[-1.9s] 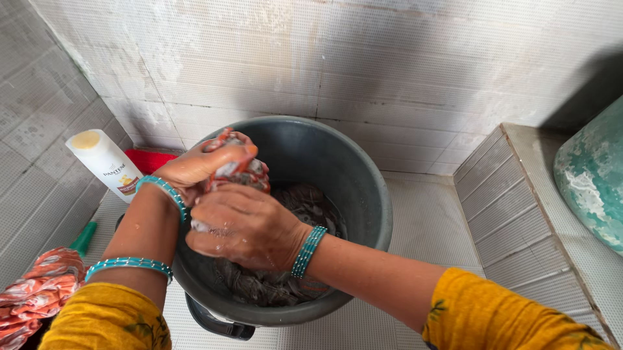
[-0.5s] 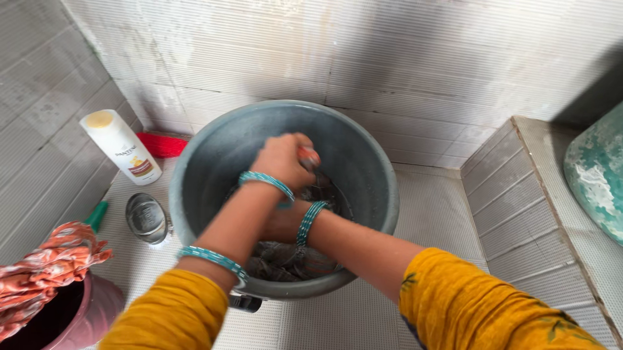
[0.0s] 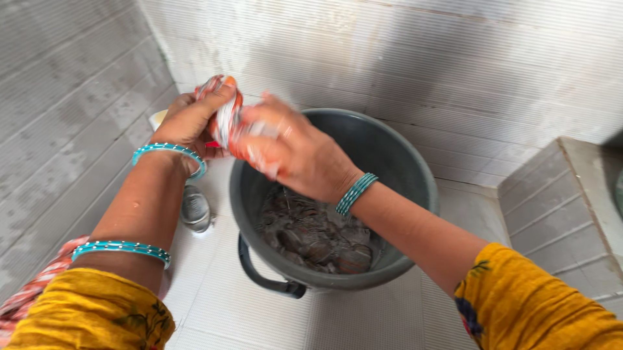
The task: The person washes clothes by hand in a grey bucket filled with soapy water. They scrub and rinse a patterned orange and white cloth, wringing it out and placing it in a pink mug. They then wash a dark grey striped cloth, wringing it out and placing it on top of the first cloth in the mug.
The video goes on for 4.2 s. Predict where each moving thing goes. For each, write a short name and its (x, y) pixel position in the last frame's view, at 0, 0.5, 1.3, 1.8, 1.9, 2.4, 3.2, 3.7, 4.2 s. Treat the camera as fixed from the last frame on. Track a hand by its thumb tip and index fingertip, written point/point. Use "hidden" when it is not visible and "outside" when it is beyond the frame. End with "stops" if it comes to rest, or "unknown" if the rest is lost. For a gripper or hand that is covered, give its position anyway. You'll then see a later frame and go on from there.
orange and white patterned cloth: (229, 119) (156, 143) (99, 245) (106, 253) (111, 256) (116, 262) (91, 254) stops
left hand: (229, 86)/(221, 98) (129, 131)/(143, 116) (103, 213)/(54, 200) (119, 221)/(80, 198) (128, 227)/(87, 200) (127, 237)/(84, 210) (169, 184)/(139, 157) (289, 172)/(290, 167) (296, 182)/(295, 177)
right hand: (260, 168)/(240, 140) (150, 152)/(182, 94) (114, 286)/(123, 224) (118, 291)/(137, 239) (124, 294)/(139, 248) (131, 295)/(146, 263) (180, 192)/(186, 190) (321, 194)/(314, 192) (306, 263)/(294, 212)

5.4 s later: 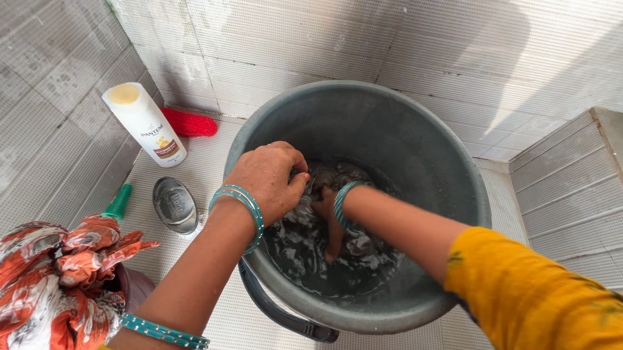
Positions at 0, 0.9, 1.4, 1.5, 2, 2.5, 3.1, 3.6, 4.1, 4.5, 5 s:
dark grey striped cloth: (336, 226) (336, 208) (335, 198) (339, 198) (335, 214) (354, 202) (351, 195) (349, 210) (364, 202) (365, 197) (382, 195)
left hand: (302, 177)/(300, 177) (301, 175)/(298, 176) (302, 177)/(298, 178) (302, 178)/(298, 178) (303, 195)/(297, 167) (315, 221)/(301, 184) (280, 134)/(288, 117) (305, 135)/(324, 120) (325, 190)/(310, 128) (327, 185)/(315, 152) (328, 177)/(325, 165)
right hand: (336, 260)/(319, 207) (324, 172)/(316, 161) (311, 218)/(296, 204) (310, 215)/(302, 206) (327, 173)/(319, 171) (347, 98)/(330, 106) (388, 118)/(370, 105) (334, 179)/(324, 167) (353, 151)/(334, 126) (366, 141)/(369, 103) (386, 102)/(385, 95)

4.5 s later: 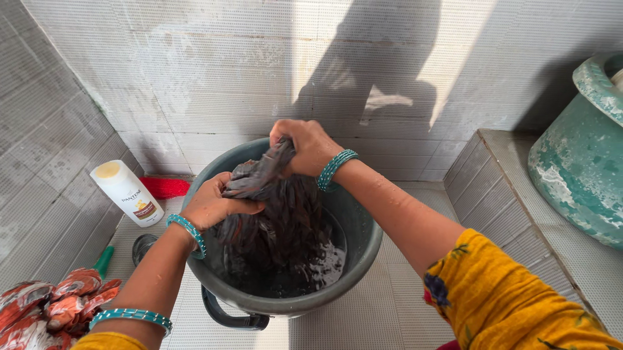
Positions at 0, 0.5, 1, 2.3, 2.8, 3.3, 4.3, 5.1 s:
dark grey striped cloth: (273, 209) (279, 206) (253, 213) (285, 205) (268, 198) (261, 201) (272, 197) (258, 184)
left hand: (259, 208)/(252, 186) (255, 202)/(257, 194) (201, 144)/(209, 147) (269, 216)/(283, 205) (253, 176)/(253, 179) (244, 172)/(236, 178) (258, 179)/(255, 174) (218, 115)/(224, 104)
right hand: (278, 172)/(274, 146) (287, 143)/(284, 140) (290, 202)/(277, 187) (286, 127)/(275, 131) (295, 109)/(275, 109) (302, 122)/(289, 117) (259, 131)/(251, 121) (295, 125)/(288, 137)

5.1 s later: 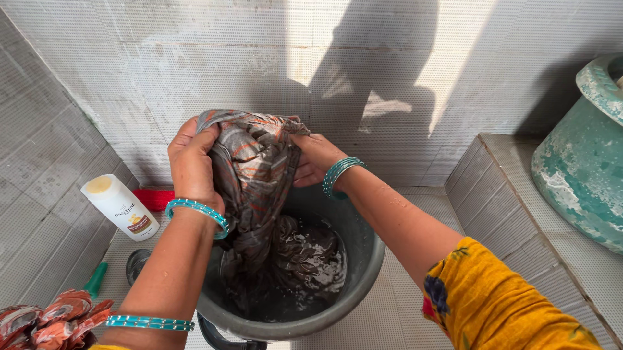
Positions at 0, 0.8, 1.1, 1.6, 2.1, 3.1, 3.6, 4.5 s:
dark grey striped cloth: (255, 194) (282, 188) (285, 182) (276, 187) (254, 160) (267, 211) (303, 199) (282, 224)
left hand: (212, 127)/(218, 116) (250, 196)/(237, 182) (225, 169)/(225, 187) (232, 163)/(232, 163) (156, 96)/(167, 91) (258, 147)/(246, 134) (269, 181)/(266, 184) (258, 145)/(238, 134)
right hand: (292, 133)/(286, 145) (307, 85)/(313, 70) (313, 78)/(320, 59) (334, 76)/(342, 61) (344, 71)/(365, 36) (262, 152)/(269, 156) (311, 91)/(303, 79) (264, 181)/(260, 166)

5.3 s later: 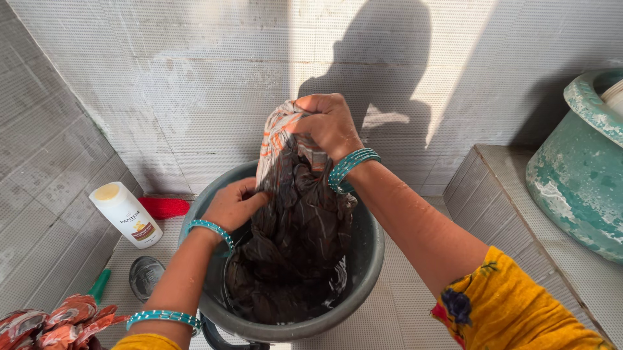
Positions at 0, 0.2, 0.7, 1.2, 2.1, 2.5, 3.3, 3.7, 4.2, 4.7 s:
dark grey striped cloth: (297, 214) (298, 214) (291, 204) (273, 217) (255, 229) (255, 215) (254, 230) (255, 221) (258, 215) (273, 235)
left hand: (267, 197)/(270, 190) (262, 216)/(257, 209) (213, 167)/(212, 161) (154, 151)/(162, 134) (191, 125)/(204, 106) (174, 138)/(181, 120) (176, 140)/(172, 120) (177, 131)/(177, 108) (148, 144)/(161, 146) (273, 207)/(262, 184)
right hand: (292, 125)/(286, 113) (305, 109)/(304, 98) (326, 125)/(320, 110) (337, 157)/(321, 147) (276, 228)/(279, 203) (284, 177)/(284, 168) (252, 227)/(267, 202) (265, 218)/(273, 195) (297, 150)/(292, 147) (262, 161)/(260, 159)

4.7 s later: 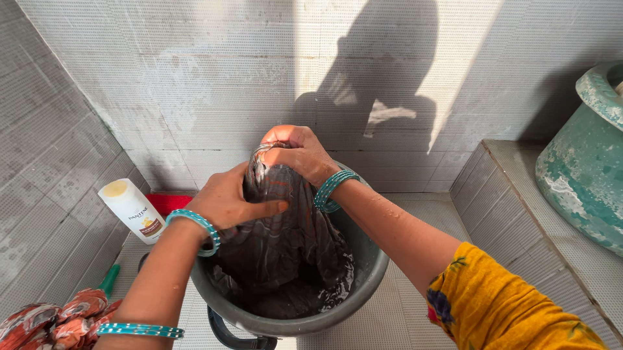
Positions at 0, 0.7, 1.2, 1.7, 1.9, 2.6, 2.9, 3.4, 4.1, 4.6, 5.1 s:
dark grey striped cloth: (277, 231) (268, 227) (257, 222) (245, 212) (246, 211) (256, 213) (281, 216) (271, 205) (271, 249) (276, 269) (290, 285)
left hand: (277, 203)/(265, 181) (240, 147)/(237, 152) (224, 119)/(230, 132) (207, 93)/(214, 109) (174, 96)/(184, 112) (178, 116)/(186, 137) (262, 202)/(239, 172) (237, 148)/(239, 150) (276, 171)/(260, 174) (241, 228)/(243, 212) (237, 226)/(243, 210)
right hand: (265, 158)/(263, 155) (255, 156)/(264, 149) (253, 168)/(267, 183) (281, 231)/(290, 226) (293, 195)/(296, 200) (350, 155)/(347, 146) (346, 128)/(335, 117) (304, 132)/(308, 123) (256, 220)/(255, 188) (280, 271)/(262, 228) (269, 282)/(257, 271)

